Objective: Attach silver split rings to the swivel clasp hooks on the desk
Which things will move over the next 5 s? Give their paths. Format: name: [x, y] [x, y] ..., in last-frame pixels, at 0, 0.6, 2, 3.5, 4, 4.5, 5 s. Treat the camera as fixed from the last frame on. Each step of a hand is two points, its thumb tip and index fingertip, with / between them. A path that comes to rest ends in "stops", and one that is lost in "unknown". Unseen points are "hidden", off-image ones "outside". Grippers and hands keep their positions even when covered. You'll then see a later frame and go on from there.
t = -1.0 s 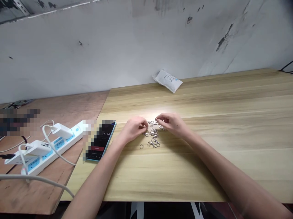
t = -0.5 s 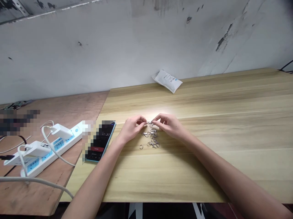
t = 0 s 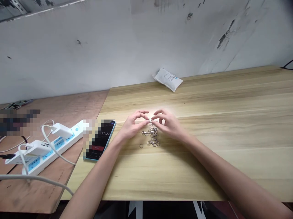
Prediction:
silver swivel clasp with ring: hidden hidden hidden [150, 137] [149, 138] [149, 144] [149, 144]
silver swivel clasp with ring: [151, 122] [151, 120] [145, 128] hidden hidden hidden hidden
left hand: [149, 122]/[149, 122] [152, 120]/[150, 119] [142, 129]/[142, 130] [144, 136]/[151, 135] [144, 137]/[148, 138] [146, 142]/[148, 141] [147, 120]/[144, 118]
right hand: [153, 122]/[151, 122] [151, 122]/[148, 124] [154, 124]/[153, 125] [165, 126]/[166, 127] [169, 124]/[168, 125] [170, 129]/[170, 129] [160, 119]/[159, 117]

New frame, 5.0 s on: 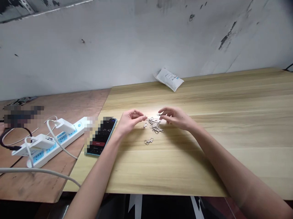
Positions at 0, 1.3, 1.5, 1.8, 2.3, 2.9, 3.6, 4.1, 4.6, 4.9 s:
silver swivel clasp: [158, 114] [152, 115] [152, 115] [152, 115] [152, 114] [150, 118] [153, 119] [152, 117] [152, 119] [151, 120]
left hand: [147, 117]/[145, 116] [151, 115]/[149, 116] [151, 115]/[151, 115] [151, 117]/[151, 114] [146, 114]/[146, 115] [148, 117]/[147, 118] [152, 119]/[152, 119] [152, 117]/[151, 116] [149, 118]/[148, 120] [148, 118]/[148, 123]
right hand: [160, 117]/[159, 115] [153, 116]/[152, 116] [153, 117]/[152, 117] [153, 116]/[151, 116] [154, 115]/[155, 117] [150, 120]/[153, 114] [153, 119]/[153, 120] [153, 118]/[151, 120] [154, 117]/[154, 121] [153, 120]/[152, 123]

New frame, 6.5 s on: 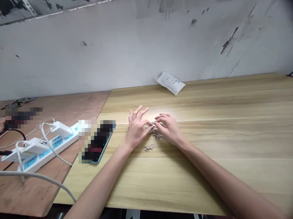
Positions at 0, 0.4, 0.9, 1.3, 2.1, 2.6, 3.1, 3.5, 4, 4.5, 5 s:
silver swivel clasp: [154, 123] [154, 124] [152, 123] [152, 123] [151, 124] [150, 125] [164, 118] hidden hidden hidden hidden
silver split ring: [152, 124] [151, 124] [149, 123] [149, 121] [148, 123] [147, 124] [143, 123] hidden hidden hidden hidden
left hand: [153, 126]/[151, 127] [151, 126]/[152, 127] [148, 123]/[149, 124] [146, 120]/[148, 121] [149, 126]/[150, 128] [144, 124]/[145, 126] [142, 129]/[140, 130] [145, 132]/[144, 132] [150, 132]/[150, 133] [153, 131]/[152, 132] [150, 128]/[152, 130]
right hand: [155, 123]/[155, 126] [155, 122]/[155, 126] [154, 123]/[154, 125] [156, 124]/[153, 125] [154, 126]/[148, 129] [153, 126]/[149, 132] [167, 118]/[164, 120] [164, 119]/[163, 121] [162, 122]/[160, 123] [160, 125]/[154, 125] [153, 127]/[154, 130]

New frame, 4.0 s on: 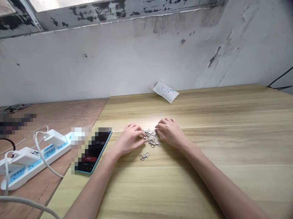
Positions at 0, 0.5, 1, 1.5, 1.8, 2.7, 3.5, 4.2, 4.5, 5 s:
left hand: [146, 140]/[146, 140] [148, 139]/[148, 140] [146, 136]/[148, 138] [145, 132]/[146, 133] [146, 131]/[147, 133] [144, 131]/[146, 132] [142, 130]/[144, 131] [143, 130]/[145, 131] [142, 134]/[147, 134] [140, 129]/[143, 130]
right hand: [158, 129]/[156, 131] [156, 132]/[150, 132] [149, 135]/[149, 138] [149, 133]/[146, 129] [149, 131]/[148, 136] [150, 131]/[149, 134] [149, 135]/[150, 138] [154, 126]/[154, 129] [150, 135]/[145, 140] [150, 130]/[146, 130]

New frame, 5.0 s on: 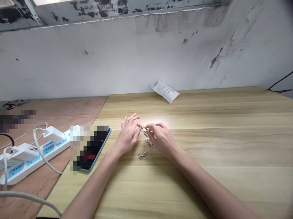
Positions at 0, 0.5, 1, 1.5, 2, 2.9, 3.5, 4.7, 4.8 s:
silver swivel clasp: [145, 128] [150, 126] [156, 125] [158, 125] [159, 124] [159, 124] hidden hidden hidden
silver swivel clasp: hidden hidden hidden [147, 131] [147, 132] [146, 130] [145, 128] [160, 124] [160, 123]
left hand: [140, 128]/[142, 129] [136, 127]/[136, 129] [141, 130]/[142, 128] [144, 132]/[143, 132] [145, 131]/[146, 132] [145, 130]/[145, 130] [142, 128]/[143, 130] [141, 132]/[143, 130] [146, 135]/[147, 132]
right hand: [149, 129]/[145, 129] [152, 127]/[151, 130] [157, 127]/[155, 126] [151, 132]/[147, 129] [148, 132]/[145, 133] [147, 132]/[145, 137] [148, 130]/[146, 130] [163, 125]/[161, 126] [163, 124]/[160, 125]

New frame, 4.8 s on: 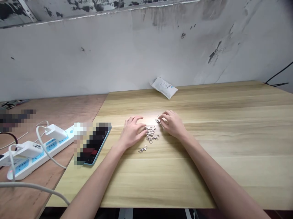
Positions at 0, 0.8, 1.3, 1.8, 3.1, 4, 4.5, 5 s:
silver swivel clasp with ring: hidden [148, 130] [148, 127] [148, 127] [147, 125] stops
left hand: [146, 130]/[146, 127] [147, 132]/[145, 132] [147, 129]/[147, 129] [148, 130]/[148, 129] [144, 125]/[145, 127] stops
right hand: [162, 119]/[159, 120] [150, 129]/[149, 131] [149, 126]/[149, 129] [149, 126]/[149, 129] [149, 124]/[149, 127] stops

